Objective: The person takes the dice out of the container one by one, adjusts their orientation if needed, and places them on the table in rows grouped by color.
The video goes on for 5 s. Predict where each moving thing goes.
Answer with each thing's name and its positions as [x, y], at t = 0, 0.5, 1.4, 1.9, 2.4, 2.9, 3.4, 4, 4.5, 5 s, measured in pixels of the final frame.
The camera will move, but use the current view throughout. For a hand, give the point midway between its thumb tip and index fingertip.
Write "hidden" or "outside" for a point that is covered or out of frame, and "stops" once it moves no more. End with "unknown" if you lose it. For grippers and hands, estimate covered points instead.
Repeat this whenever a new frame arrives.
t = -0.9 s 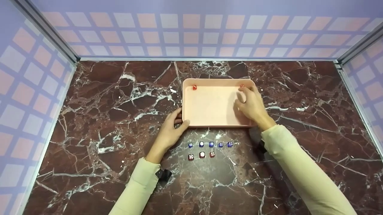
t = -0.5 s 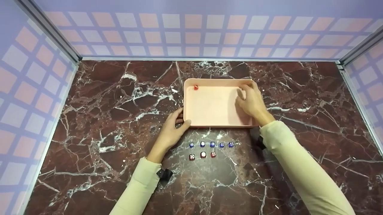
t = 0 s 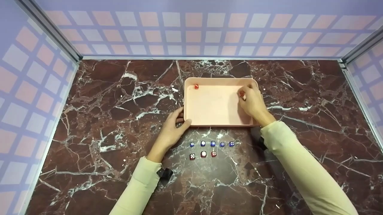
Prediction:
red translucent die: [242, 94] [242, 101] [240, 114] [232, 133] [224, 152] stops
right hand: [238, 93] [236, 108] [235, 112] [227, 138] [220, 150] [218, 150] [220, 149] [205, 121] [205, 97] [196, 86]

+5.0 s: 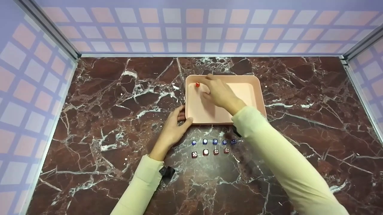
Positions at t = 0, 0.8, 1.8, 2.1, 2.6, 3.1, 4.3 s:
red translucent die: [197, 85] hidden [231, 105] [238, 130] [237, 149] [237, 150] hidden
right hand: [197, 84] [204, 93] [226, 106] [232, 126] [232, 147] [232, 149] [225, 142]

